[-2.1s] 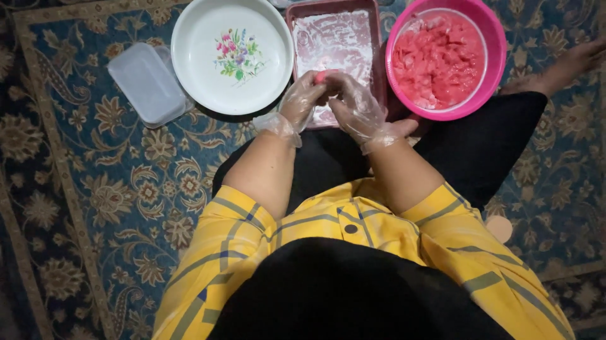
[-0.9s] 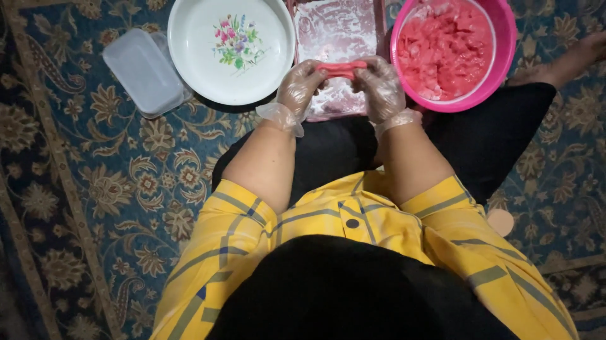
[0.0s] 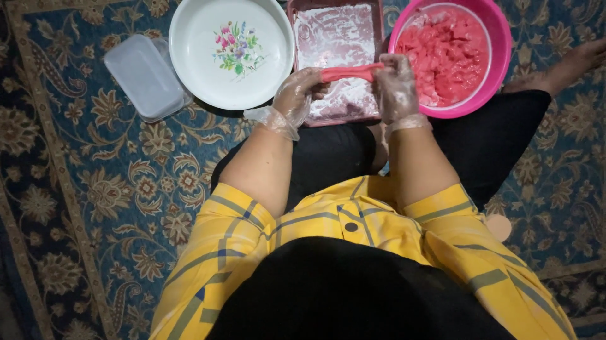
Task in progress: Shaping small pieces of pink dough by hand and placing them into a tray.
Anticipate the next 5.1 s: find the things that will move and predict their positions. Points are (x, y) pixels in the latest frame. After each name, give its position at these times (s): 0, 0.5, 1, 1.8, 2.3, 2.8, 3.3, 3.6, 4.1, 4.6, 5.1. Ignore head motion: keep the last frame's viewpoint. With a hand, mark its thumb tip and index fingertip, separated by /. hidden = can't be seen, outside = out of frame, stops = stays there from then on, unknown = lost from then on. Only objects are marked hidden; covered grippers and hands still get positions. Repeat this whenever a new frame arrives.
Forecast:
small piece of pink dough: (350, 73) (327, 70) (324, 83) (336, 85) (342, 80) (345, 75) (348, 71) (335, 68) (334, 81) (341, 78) (347, 80)
left hand: (319, 75)/(325, 76) (328, 81)/(331, 77) (331, 87)/(328, 89) (326, 79)/(328, 82) (333, 82)/(330, 82) (324, 77)/(322, 78) (316, 72)/(328, 74) (333, 75)/(337, 73) (333, 87)/(334, 80) (330, 84)/(330, 79) (326, 83)/(326, 81)
right hand: (377, 72)/(378, 62) (332, 94)/(323, 75) (332, 99)/(328, 75) (344, 83)/(345, 65) (350, 84)/(347, 77) (368, 75)/(373, 69) (367, 71)/(374, 53) (325, 92)/(329, 78) (348, 71)/(341, 71) (356, 79)/(357, 74) (368, 80)/(369, 72)

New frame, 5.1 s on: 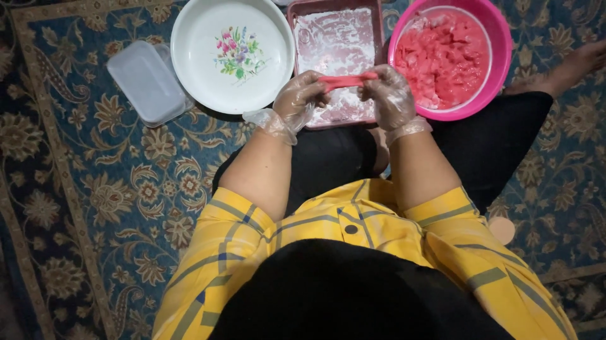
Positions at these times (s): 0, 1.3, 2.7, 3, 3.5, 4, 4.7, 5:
small piece of pink dough: (346, 81) (334, 83) (340, 82) (338, 80) (346, 77) (333, 74) (334, 90) (340, 93)
left hand: (324, 84)/(324, 83) (332, 87)/(331, 84) (336, 94)/(338, 83) (329, 87)/(331, 82) (319, 83)/(323, 80) (329, 87)/(339, 76) (330, 90)/(332, 90) (335, 88)/(335, 90)
right hand: (367, 81)/(368, 73) (342, 83)/(349, 58) (343, 87)/(340, 88) (347, 85)/(344, 80) (370, 78)/(371, 72) (335, 100)/(331, 77) (326, 108)/(322, 86) (330, 100)/(329, 89)

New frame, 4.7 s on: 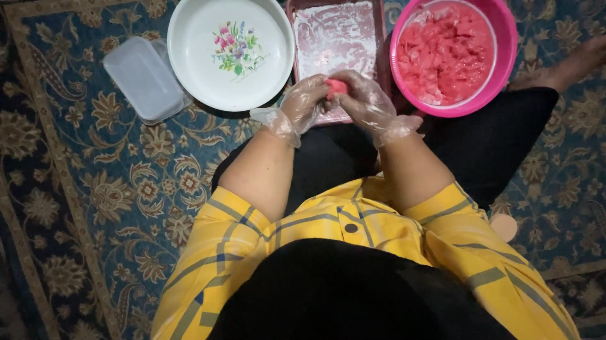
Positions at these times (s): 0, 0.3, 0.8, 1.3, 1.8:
small piece of pink dough: (336, 87) (343, 89) (340, 83) (345, 81) (348, 78)
left hand: (332, 87)/(334, 87) (337, 85)/(338, 87) (334, 88)/(335, 81) (328, 80)/(325, 79) (319, 82)/(318, 81)
right hand: (328, 105)/(324, 83) (332, 97)/(331, 86) (341, 86)/(340, 84) (364, 77)/(365, 73) (374, 81)/(370, 63)

